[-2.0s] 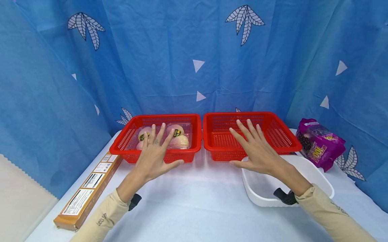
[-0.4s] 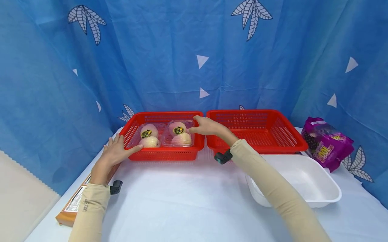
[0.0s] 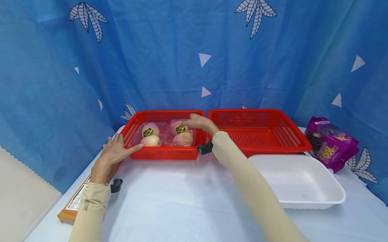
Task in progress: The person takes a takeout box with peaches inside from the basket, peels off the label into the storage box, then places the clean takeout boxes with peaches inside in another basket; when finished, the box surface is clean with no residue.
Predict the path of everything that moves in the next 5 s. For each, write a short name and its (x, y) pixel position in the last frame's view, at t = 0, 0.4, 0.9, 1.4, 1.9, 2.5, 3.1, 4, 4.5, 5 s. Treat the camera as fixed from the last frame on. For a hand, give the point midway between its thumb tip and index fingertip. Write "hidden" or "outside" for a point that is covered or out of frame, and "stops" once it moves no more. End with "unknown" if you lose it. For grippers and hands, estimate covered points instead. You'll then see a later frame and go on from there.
clear plastic box of peaches: (181, 134) (180, 133) (179, 134) (180, 133) (181, 128) (183, 120) (198, 166) (207, 185) (207, 180) (207, 180)
round black and yellow label: (180, 130) (180, 129) (179, 129) (177, 127) (177, 124) (180, 117) (200, 166) (211, 184) (211, 177) (211, 174)
right hand: (184, 121) (183, 121) (185, 128) (185, 126) (187, 122) (192, 107) (201, 146) (205, 165) stops

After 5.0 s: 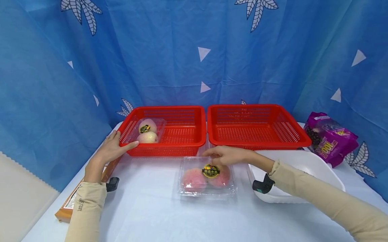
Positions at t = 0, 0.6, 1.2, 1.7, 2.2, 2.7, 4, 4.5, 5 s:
round black and yellow label: (211, 171) (210, 170) (210, 170) (210, 170) (210, 172) (212, 172) (245, 167) (264, 172) (266, 176)
left hand: (125, 137) (173, 146) (196, 171) unknown
right hand: (206, 161) (211, 160) (212, 166) (212, 170) (211, 171) (211, 169) (245, 164) (264, 168) (264, 173)

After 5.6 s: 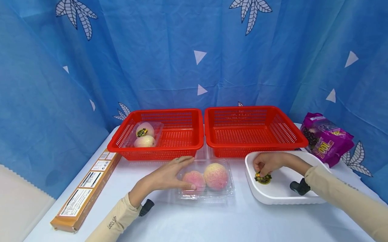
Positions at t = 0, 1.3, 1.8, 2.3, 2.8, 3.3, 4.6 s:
clear plastic box of peaches: (206, 179) hidden hidden hidden (206, 179) (207, 180) (210, 196)
right hand: (260, 178) (266, 178) (270, 178) (266, 174) (241, 165) (212, 162) (220, 183)

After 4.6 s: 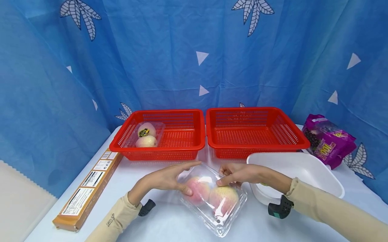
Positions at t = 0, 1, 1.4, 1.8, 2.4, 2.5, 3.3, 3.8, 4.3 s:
clear plastic box of peaches: (212, 196) (221, 176) (237, 148) (250, 127) (258, 109) (259, 108) (264, 125) (265, 128) (265, 130)
left hand: (197, 178) (196, 153) (200, 136) (214, 135) stops
right hand: (221, 183) (234, 167) (254, 143) (268, 123) (272, 104) (273, 102) (276, 119) (278, 124) (276, 125)

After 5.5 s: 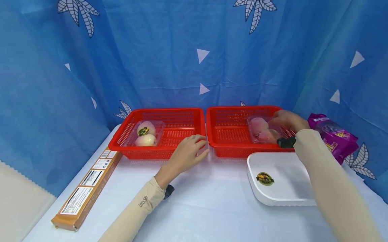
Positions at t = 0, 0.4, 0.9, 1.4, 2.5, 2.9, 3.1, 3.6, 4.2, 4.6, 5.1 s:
clear plastic box of peaches: (146, 134) (146, 134) (146, 134) (146, 134) (146, 134) (146, 133) (150, 134) (159, 133) (163, 132) (166, 127) (174, 113)
left hand: (207, 147) (158, 133) (128, 136) (123, 138) stops
right hand: (272, 123) (242, 112) (204, 114) (180, 112) (159, 123) (158, 124) (160, 124) (165, 130) (168, 129) (172, 121) (184, 105)

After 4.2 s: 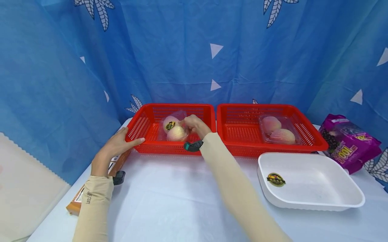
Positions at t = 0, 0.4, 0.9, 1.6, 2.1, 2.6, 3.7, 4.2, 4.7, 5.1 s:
clear plastic box of peaches: (174, 128) (178, 123) (186, 109) (202, 129) (213, 153) (222, 178) (220, 181) (222, 179) stops
left hand: (135, 134) (135, 134) (135, 134) (135, 134) (135, 134) (137, 136) (194, 152) (210, 173) (212, 169) (212, 169)
right hand: (179, 125) (183, 117) (196, 101) (213, 116) (223, 138) (226, 160) (221, 162) (222, 162) (225, 165) (226, 168)

